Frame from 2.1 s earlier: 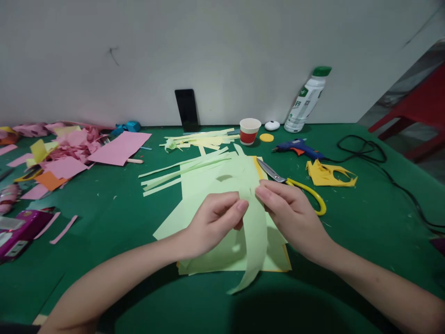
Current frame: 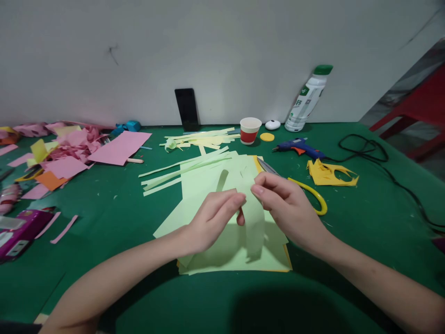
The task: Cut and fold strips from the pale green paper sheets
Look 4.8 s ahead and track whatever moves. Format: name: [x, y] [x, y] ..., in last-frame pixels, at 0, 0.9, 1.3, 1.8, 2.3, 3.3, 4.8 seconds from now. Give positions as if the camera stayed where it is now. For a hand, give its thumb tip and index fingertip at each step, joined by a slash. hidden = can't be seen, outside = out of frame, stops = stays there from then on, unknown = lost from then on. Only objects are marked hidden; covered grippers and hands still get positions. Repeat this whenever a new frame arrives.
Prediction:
long pale green paper strip: [250, 197] [248, 194] [247, 199] [246, 193] [245, 188] stops
left hand: [244, 192]/[242, 224] [246, 197]/[238, 223] [242, 192]/[234, 216] [244, 194]/[234, 217] [243, 196]/[235, 220] [245, 196]/[234, 222] [241, 190]/[226, 211]

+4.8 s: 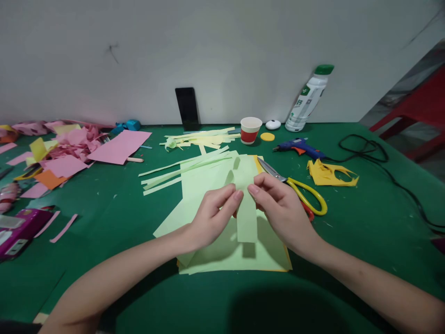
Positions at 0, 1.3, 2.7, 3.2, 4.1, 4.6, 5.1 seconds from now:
long pale green paper strip: [244, 186] [240, 181] [240, 181] [240, 179] [241, 184] [235, 180] [239, 185]
left hand: [242, 190]/[227, 211] [238, 186]/[223, 207] [239, 192]/[228, 214] [237, 188]/[225, 209] [240, 199]/[223, 222] [235, 195]/[228, 219] [236, 198]/[237, 221]
right hand: [247, 185]/[256, 201] [241, 192]/[255, 209] [238, 193]/[257, 213] [239, 194]/[256, 209] [243, 205]/[254, 224] [248, 197]/[259, 217] [238, 200]/[258, 197]

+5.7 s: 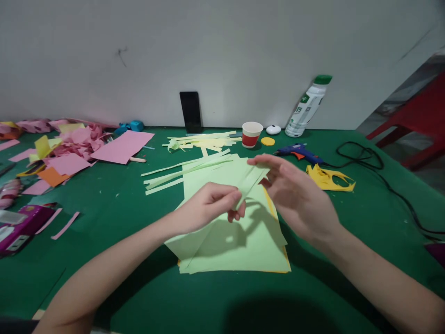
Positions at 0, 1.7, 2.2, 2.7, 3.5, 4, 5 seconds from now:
wide pale green paper sheet: [205, 228] [221, 206] [209, 197] [226, 195] [247, 209] [229, 236] [244, 232]
left hand: [242, 193]/[238, 219] [220, 219]/[211, 193] [202, 227]/[220, 205] [212, 207]/[214, 216] [195, 211]/[166, 207] [260, 186]/[274, 204] [277, 203]/[269, 206]

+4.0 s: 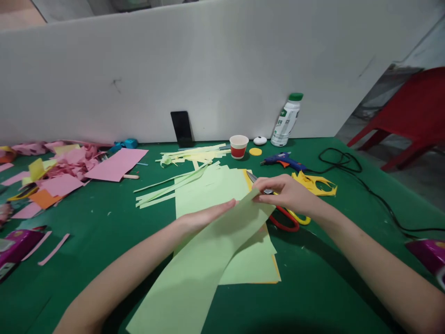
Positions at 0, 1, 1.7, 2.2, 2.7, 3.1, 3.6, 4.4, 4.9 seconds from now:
wide pale green paper sheet: [212, 249] [219, 243] [216, 246] [215, 257] [216, 260] [217, 260] [216, 259] [216, 235] [207, 282]
left hand: [238, 198]/[256, 214] [246, 214]/[244, 216] [237, 213]/[228, 217] [242, 223]/[234, 232] [245, 229]/[231, 236] [246, 228]/[231, 236] [246, 227]/[233, 234] [234, 203]/[213, 214] [256, 263]/[223, 256]
right hand: [253, 198]/[251, 202] [242, 217]/[266, 227] [235, 215]/[250, 220] [241, 231]/[258, 242] [244, 236]/[254, 246] [247, 229]/[255, 247] [241, 233]/[257, 247] [253, 203]/[263, 212] [245, 248]/[247, 260]

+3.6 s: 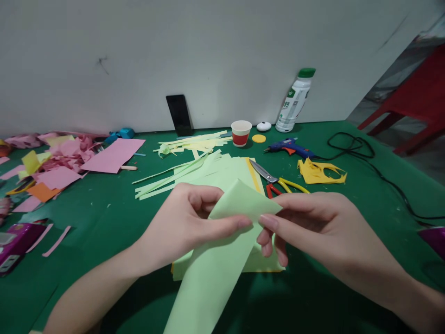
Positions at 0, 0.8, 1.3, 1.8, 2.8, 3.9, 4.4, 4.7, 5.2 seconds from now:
wide pale green paper sheet: [218, 258] [218, 228] [209, 278] [200, 271] [220, 249] [246, 242] [250, 240] [258, 236] [316, 187]
left hand: [252, 222]/[237, 229] [237, 194]/[213, 207] [262, 258]/[226, 250] [248, 238]/[214, 231] [238, 232]/[209, 231] [228, 236]/[199, 234] [231, 236]/[206, 239] [214, 231]/[195, 239] [228, 197]/[234, 174]
right hand: [247, 230]/[266, 246] [258, 194]/[270, 203] [248, 241]/[251, 254] [282, 188]/[285, 204] [284, 199]/[298, 213] [275, 212]/[283, 221] [254, 221]/[259, 228] [264, 218]/[283, 228] [273, 166]/[282, 176]

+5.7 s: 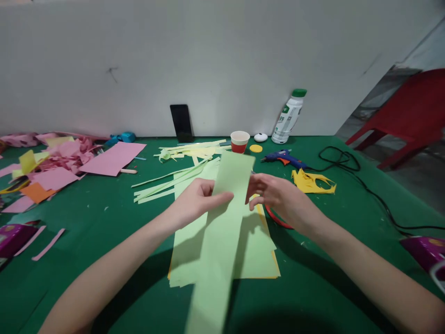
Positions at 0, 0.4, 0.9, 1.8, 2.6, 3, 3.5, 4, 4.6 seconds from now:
wide pale green paper sheet: [222, 232] [217, 234] [237, 201] [256, 227] [323, 237] [328, 238] [332, 233] [323, 238] [265, 215]
left hand: [237, 196]/[229, 207] [248, 206]/[249, 216] [238, 209]/[214, 211] [236, 218]/[229, 232] [235, 214]/[241, 217] [224, 208]/[229, 214] [213, 183]/[215, 184] [232, 212]/[234, 219] [221, 191]/[218, 197]
right hand: [253, 179]/[248, 193] [254, 181]/[262, 192] [289, 162]/[295, 163] [249, 212]/[248, 220] [247, 212]/[244, 219] [250, 212]/[249, 221] [258, 205]/[257, 213] [249, 213]/[249, 221] [251, 203]/[248, 209]

